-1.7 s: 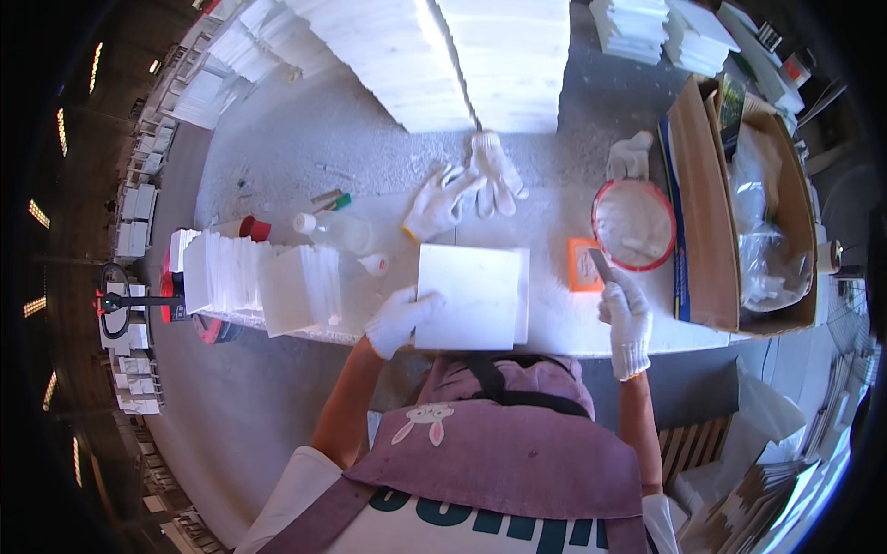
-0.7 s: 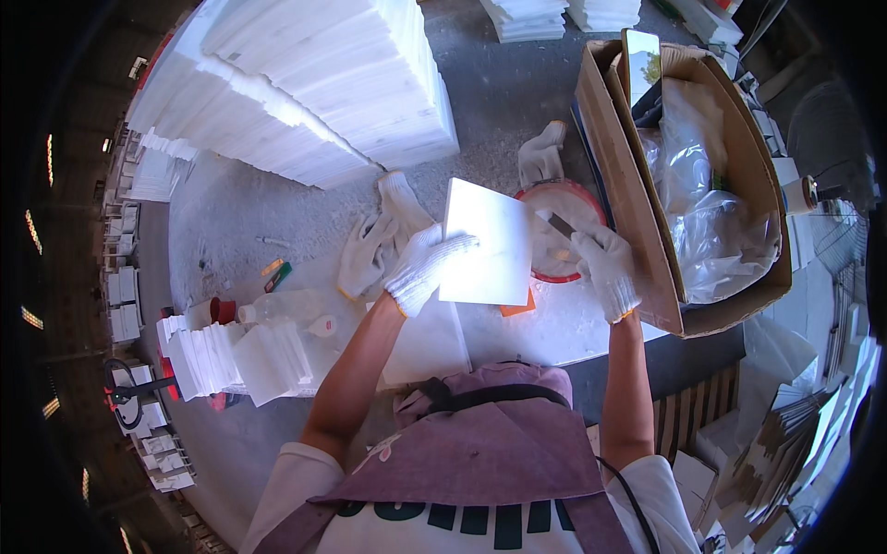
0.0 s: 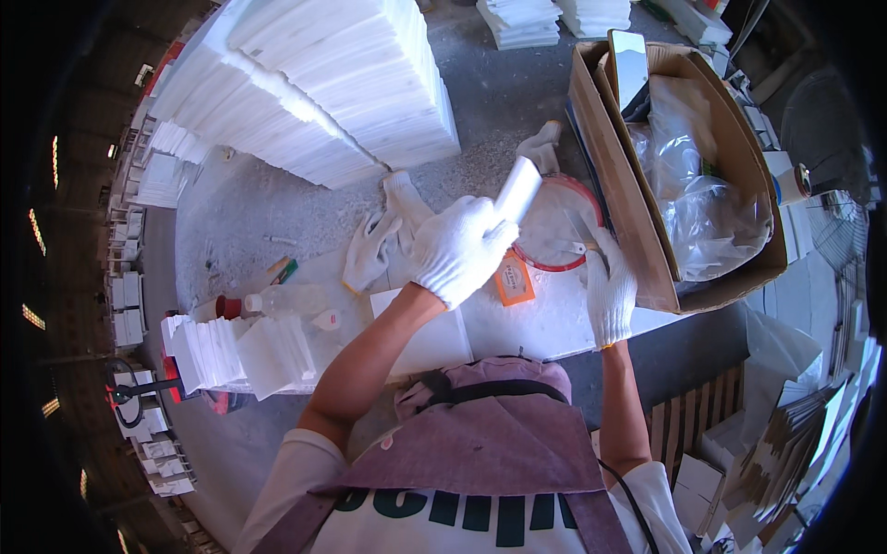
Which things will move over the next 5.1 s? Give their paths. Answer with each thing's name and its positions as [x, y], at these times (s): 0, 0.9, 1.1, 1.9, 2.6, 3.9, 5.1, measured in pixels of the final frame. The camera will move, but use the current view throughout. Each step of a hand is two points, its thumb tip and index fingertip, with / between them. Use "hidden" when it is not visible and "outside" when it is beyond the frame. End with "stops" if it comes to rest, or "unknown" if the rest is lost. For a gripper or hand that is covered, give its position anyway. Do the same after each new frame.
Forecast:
white square marble tile: [513, 198] [431, 324] stops
flat metal scraper blade: [583, 233] [483, 281] [465, 278] [439, 273] [439, 284] [495, 279] [442, 290]
left hand: [507, 226]/[489, 227] [399, 329]/[404, 322] [404, 330]/[404, 327] [468, 366]/[461, 336] [468, 362]/[463, 338] [467, 343]/[457, 316] [446, 368]/[440, 343]
right hand: [593, 255]/[595, 236] [500, 301]/[498, 292] [483, 293]/[482, 278] [466, 284]/[452, 264] [468, 297]/[451, 276] [500, 306]/[495, 299] [445, 319]/[451, 288]

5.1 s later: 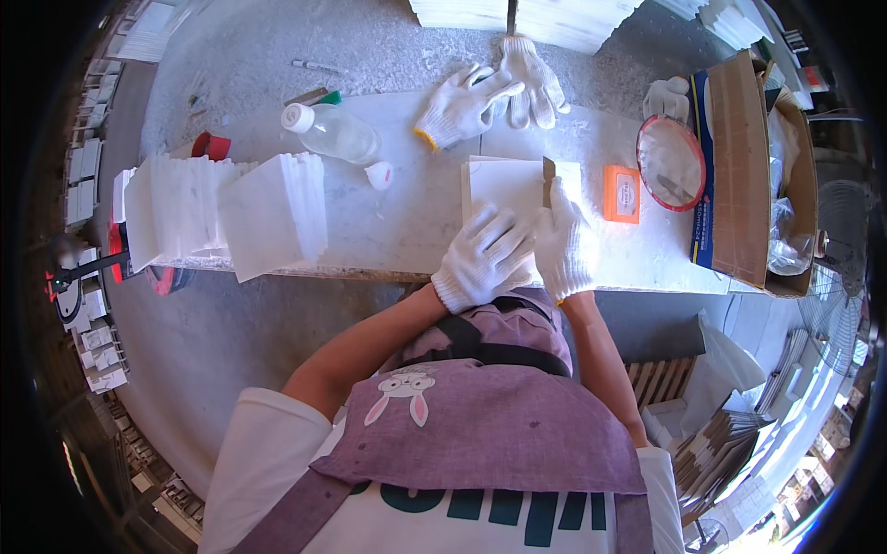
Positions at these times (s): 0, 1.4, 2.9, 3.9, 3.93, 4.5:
flat metal scraper blade: [549, 181] [498, 170] [564, 307] [654, 184] stops
left hand: [523, 274]/[531, 242] [519, 273]/[526, 242] [540, 244]/[546, 206] [515, 291]/[529, 269] [515, 291]/[529, 269] [523, 285]/[533, 266]
right hand: [545, 215]/[557, 183] [522, 200]/[520, 163] [577, 319]/[576, 302] [666, 201]/[663, 193] [665, 198]/[661, 191] [665, 210]/[659, 200]

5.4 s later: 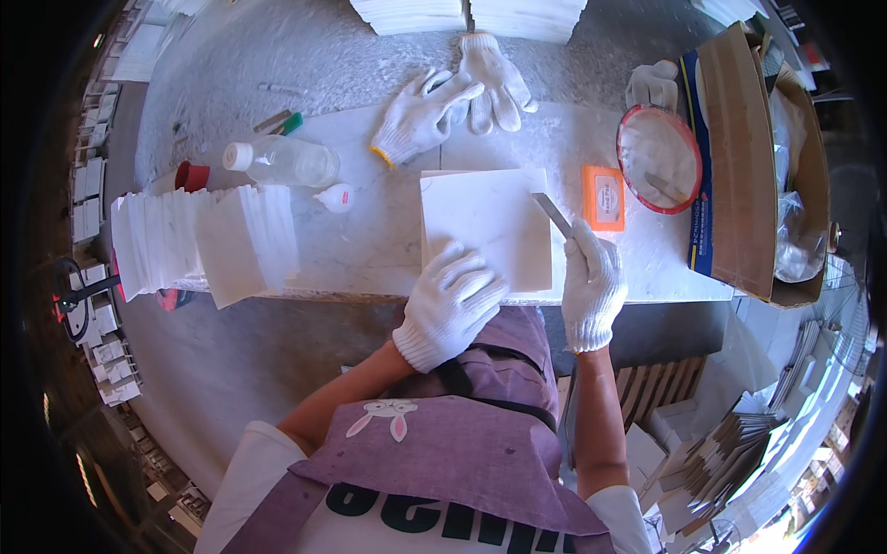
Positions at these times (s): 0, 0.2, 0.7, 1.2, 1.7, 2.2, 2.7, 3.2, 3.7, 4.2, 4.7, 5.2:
flat metal scraper blade: [553, 215] [578, 220] [588, 242] [560, 231] [544, 212] [540, 203] [534, 198] [534, 203] [533, 207] [530, 201] [531, 266] [550, 269]
small white glue bottle with red label: [335, 198] [335, 198] [334, 197] [387, 214] [443, 238] [454, 243] [456, 241] [459, 237] [458, 237] [446, 205] [472, 198] [492, 199]
left hand: [492, 306]/[501, 286] [455, 286]/[445, 269] [357, 199]/[343, 195] [401, 217]/[390, 203] [455, 247]/[435, 217] [465, 251]/[447, 222] [470, 249]/[449, 217] [469, 248]/[450, 218] [469, 246]/[451, 220] [457, 216]/[432, 184] [461, 210]/[460, 175] [476, 205]/[479, 174]
right hand: [573, 244]/[581, 223] [590, 252]/[605, 226] [585, 275]/[582, 250] [566, 257]/[572, 223] [548, 234]/[546, 199] [547, 232]/[545, 194] [546, 236]/[542, 198] [544, 240]/[540, 204] [543, 243]/[538, 206] [536, 239]/[535, 205] [535, 298]/[540, 262] [554, 303]/[561, 270]

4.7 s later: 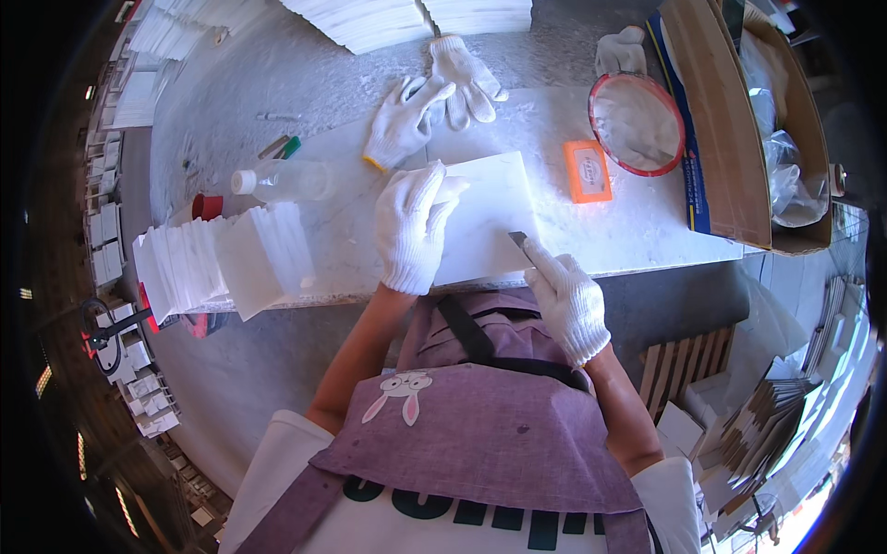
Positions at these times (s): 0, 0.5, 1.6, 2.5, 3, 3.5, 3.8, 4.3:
flat metal scraper blade: [523, 245] [542, 246] [553, 245] [574, 234] [556, 224] [541, 221] [537, 209] [505, 227]
small white glue bottle with red label: [446, 187] [468, 187] [471, 186] [389, 196] [346, 213] stops
left hand: [448, 202]/[440, 170] [462, 195]/[458, 166] [466, 191]/[470, 166] [403, 199]/[387, 187] [368, 214]/[345, 208] [369, 234]/[332, 222] [376, 260]/[350, 247] [511, 235]/[513, 231]
right hand: [530, 276]/[531, 240] [549, 278]/[553, 246] [559, 277]/[565, 245] [582, 264]/[583, 230] [557, 254]/[560, 221] [559, 239]/[548, 245] [557, 235]/[540, 221] [531, 266]/[531, 232]

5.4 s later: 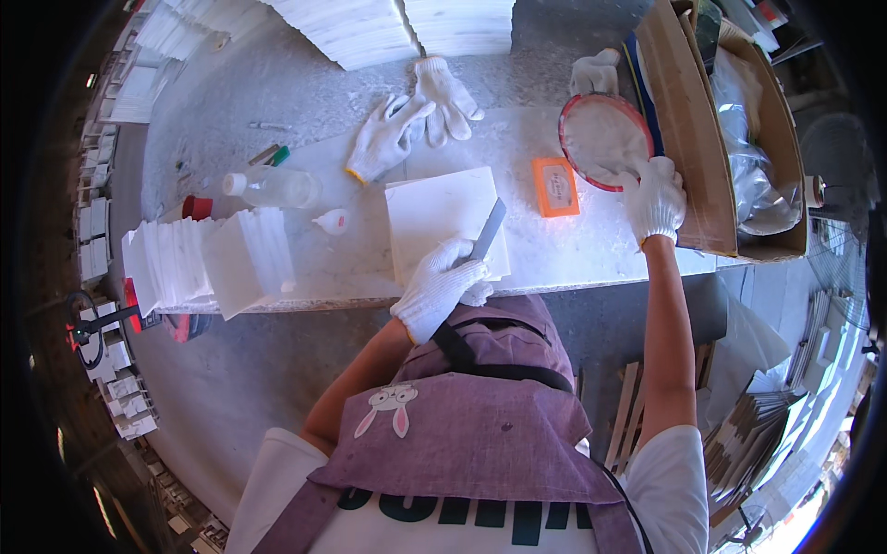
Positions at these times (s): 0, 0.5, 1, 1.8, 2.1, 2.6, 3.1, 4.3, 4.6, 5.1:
flat metal scraper blade: [624, 175] [516, 204] [479, 207] [476, 214] [463, 230] [491, 208] [489, 201] [484, 208] [474, 214] [486, 209]
left hand: [481, 264]/[481, 251] [473, 252]/[471, 252] [474, 256]/[472, 258] [474, 254]/[473, 258] [474, 254]/[472, 256] [473, 257]/[472, 255] [475, 257]/[473, 258] [471, 255]/[472, 259] [453, 253]/[452, 238] [455, 256]/[467, 238]
right hand: [631, 175]/[639, 168] [551, 220]/[548, 209] [508, 233]/[498, 205] [501, 245]/[490, 220] [498, 254]/[486, 229] [522, 236]/[512, 211] [527, 245]/[505, 211] [526, 243]/[499, 213] [522, 255]/[493, 226] [527, 255]/[498, 223]

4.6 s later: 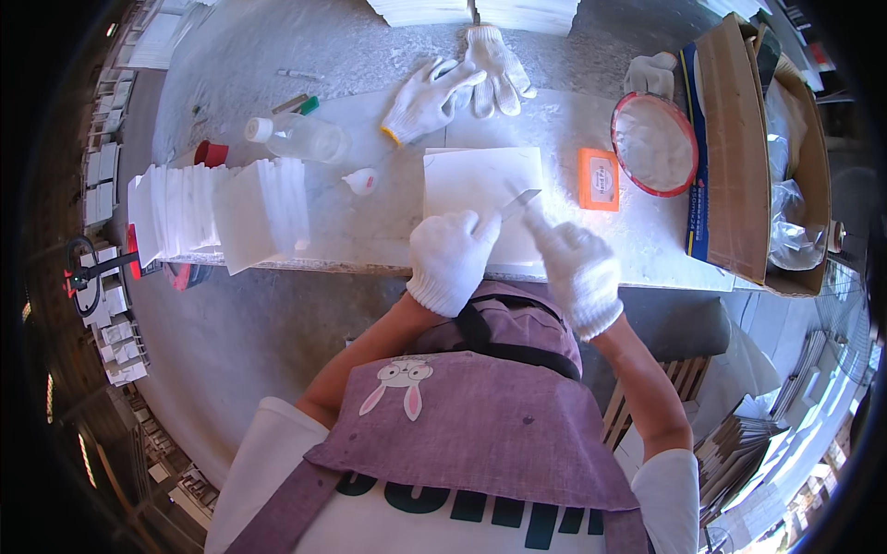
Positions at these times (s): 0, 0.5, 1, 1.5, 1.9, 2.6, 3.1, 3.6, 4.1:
flat metal scraper blade: [517, 206] [518, 208] [519, 208] [539, 237] [531, 207] [603, 186] [518, 154] [506, 159] [507, 161]
flat metal scraper blade: [517, 194] [529, 190] [531, 186] [656, 156] [646, 164] stops
left hand: [487, 230]/[489, 215] [490, 234]/[505, 217] [490, 236]/[506, 217] [503, 249]/[508, 237] [494, 233]/[509, 225] [552, 285]/[570, 262] [522, 268]/[533, 245] stops
right hand: [559, 244]/[535, 209] [563, 244]/[539, 206] [569, 238]/[547, 197] [665, 177]/[663, 163] [598, 247]/[600, 223] [599, 217]/[594, 192] [548, 168]/[533, 144] [544, 169]/[523, 149] [543, 178]/[524, 155]

